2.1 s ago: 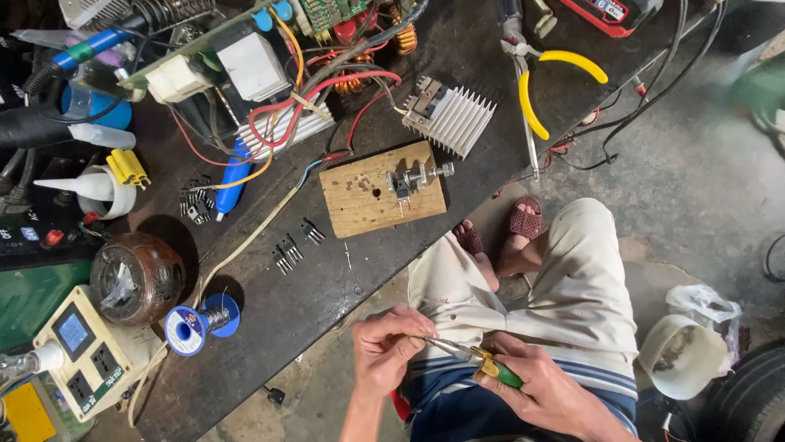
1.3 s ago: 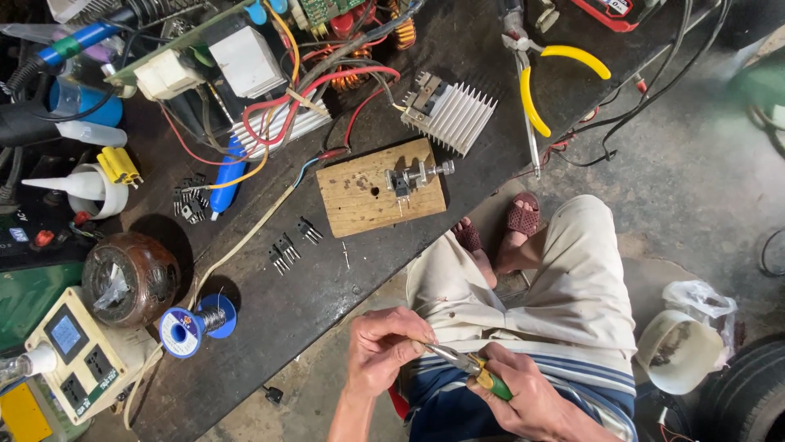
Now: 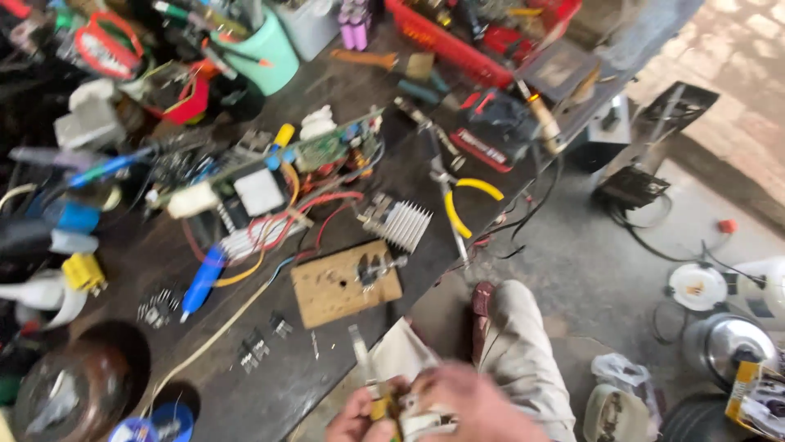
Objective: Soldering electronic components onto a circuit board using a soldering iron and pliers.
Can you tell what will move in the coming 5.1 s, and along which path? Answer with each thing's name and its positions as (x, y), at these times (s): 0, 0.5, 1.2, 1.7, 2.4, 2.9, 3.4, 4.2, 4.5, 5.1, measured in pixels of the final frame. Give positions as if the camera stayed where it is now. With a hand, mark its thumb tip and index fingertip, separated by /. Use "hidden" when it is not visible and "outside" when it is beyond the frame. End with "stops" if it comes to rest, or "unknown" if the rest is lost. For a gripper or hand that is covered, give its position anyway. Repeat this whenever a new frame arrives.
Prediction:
green and yellow needle-nose pliers: (378, 395) (367, 403) (367, 343) (364, 335) (359, 331) (362, 332) (365, 334) stops
wooden-handled soldering iron: (541, 115) (545, 107) (481, 219) (394, 223) (370, 237) (360, 236) stops
left hand: (391, 419)/(393, 387) (372, 426)/(377, 391) (362, 358)/(344, 347) (367, 344)/(378, 350) (354, 340)/(372, 354) (361, 345)/(358, 347) (364, 350)/(352, 347) (370, 356)/(354, 351) stops
right hand: outside/(414, 411) (559, 137)/(565, 119) (512, 257)/(516, 237) (446, 255)/(434, 233) (423, 265)/(405, 247) (412, 264)/(394, 244) (414, 263)/(393, 245) (415, 258)/(389, 240) (413, 256)/(387, 238) (415, 259)/(394, 241)

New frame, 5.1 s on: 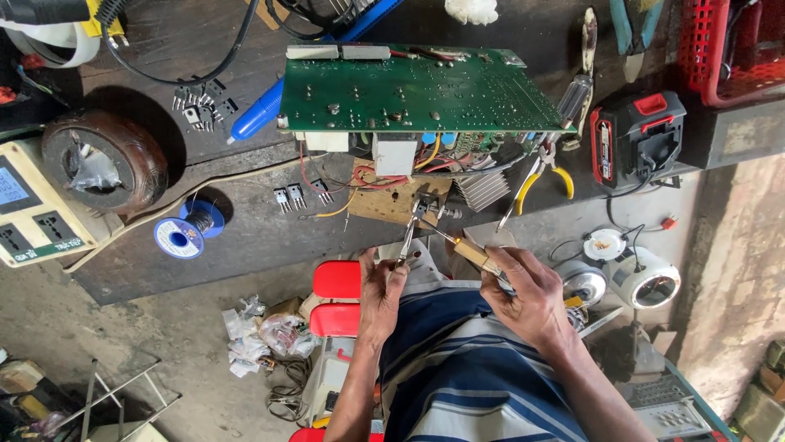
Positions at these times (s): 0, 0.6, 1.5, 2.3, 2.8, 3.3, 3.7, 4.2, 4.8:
left hand: (402, 271)/(387, 248) (402, 271)/(383, 247) (401, 271)/(384, 244) (408, 270)/(407, 259) (407, 272)/(407, 258) (407, 271)/(398, 250) (404, 269)/(396, 250) (413, 273)/(419, 267) (406, 271)/(389, 250)
right hand: (488, 269)/(485, 252) (488, 270)/(482, 252) (485, 272)/(484, 251) (486, 274)/(480, 248) (479, 274)/(477, 252) (473, 274)/(476, 254) stops

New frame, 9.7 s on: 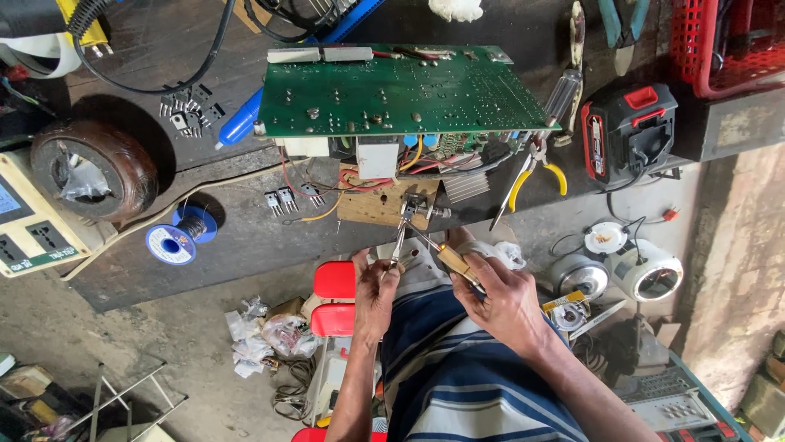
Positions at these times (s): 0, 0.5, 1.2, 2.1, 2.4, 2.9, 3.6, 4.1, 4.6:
green and yellow needle-nose pliers: (395, 257) (392, 264) (394, 265) (340, 269) (282, 261) (277, 261) (382, 273) stops
wooden-handled soldering iron: (454, 260) (453, 261) (452, 260) (475, 274) (475, 275) (468, 272) (467, 276) (469, 285) (460, 276)
left hand: (394, 270)/(378, 248) (409, 277)/(387, 255) (400, 275)/(395, 263) (353, 277)/(345, 266) (296, 258)/(266, 259) (295, 260)/(270, 269) (391, 287)/(390, 283) (392, 289)/(395, 272) (390, 287)/(398, 279)
right hand: (454, 276)/(459, 253) (457, 276)/(460, 255) (458, 272)/(459, 254) (475, 289)/(480, 273) (475, 291)/(481, 275) (466, 286)/(471, 266) (467, 287)/(462, 273) (469, 299)/(466, 281) (460, 287)/(458, 273)

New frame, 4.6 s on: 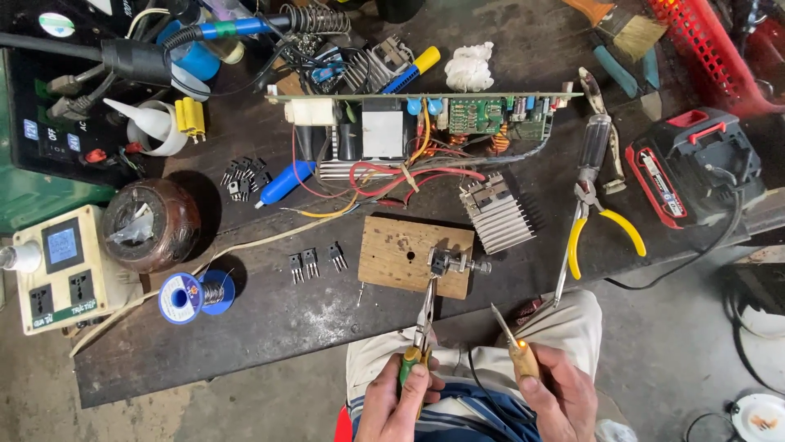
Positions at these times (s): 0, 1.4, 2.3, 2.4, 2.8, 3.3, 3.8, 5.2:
green and yellow needle-nose pliers: (416, 350) (439, 352) (396, 346) (378, 331) (400, 278) (415, 267) (415, 265) (409, 263)
wooden-handled soldering iron: (524, 360) (503, 326) (530, 291) (526, 290) (525, 292) (527, 292) (528, 291) (538, 285)
left hand: (419, 359)/(434, 363) (446, 362)/(463, 362) (411, 364)/(426, 361) (399, 340)/(411, 331) (432, 291)/(413, 317) (438, 284)/(429, 286) (437, 281)/(427, 305) (447, 283)/(436, 278)
right hand: (525, 374)/(520, 359) (499, 347)/(497, 321) (499, 285)/(521, 271) (490, 283)/(512, 270) (490, 277)/(513, 272) (492, 278)/(519, 278) (493, 277)/(517, 276) (503, 269)/(526, 267)

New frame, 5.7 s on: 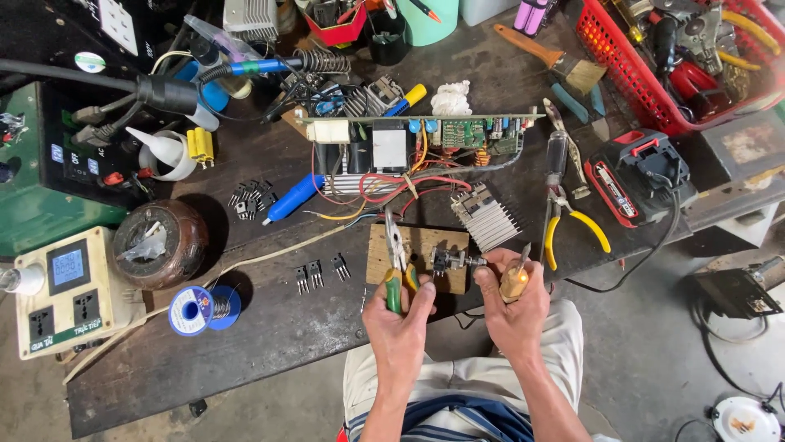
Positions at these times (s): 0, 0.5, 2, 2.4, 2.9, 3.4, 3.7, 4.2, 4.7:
green and yellow needle-nose pliers: (399, 271) (354, 354) (362, 387) (360, 386) (359, 388) (334, 395) (181, 338) (252, 357) (253, 365)
wooden-handled soldering iron: (514, 281) (511, 304) (448, 341) (446, 343) (446, 343) (444, 346) (429, 359) (477, 374) (441, 357)
blue spool of solder wire: (204, 309) (204, 309) (204, 309) (204, 309) (204, 309) (204, 309) (201, 310) (284, 332) (298, 335)
left hand: (431, 283)/(427, 297) (366, 365)/(341, 383) (371, 401)/(364, 362) (366, 402)/(363, 362) (365, 402)/(362, 364) (349, 412)/(341, 372) (212, 339)/(171, 320) (282, 362)/(262, 337) (290, 368)/(264, 337)
right hand: (482, 269)/(497, 262) (474, 287)/(485, 289) (408, 340)/(441, 344) (405, 340)/(411, 342) (405, 340)/(426, 345) (405, 343)/(435, 349) (399, 359)/(399, 361) (446, 372)/(460, 369) (413, 363)/(419, 361)

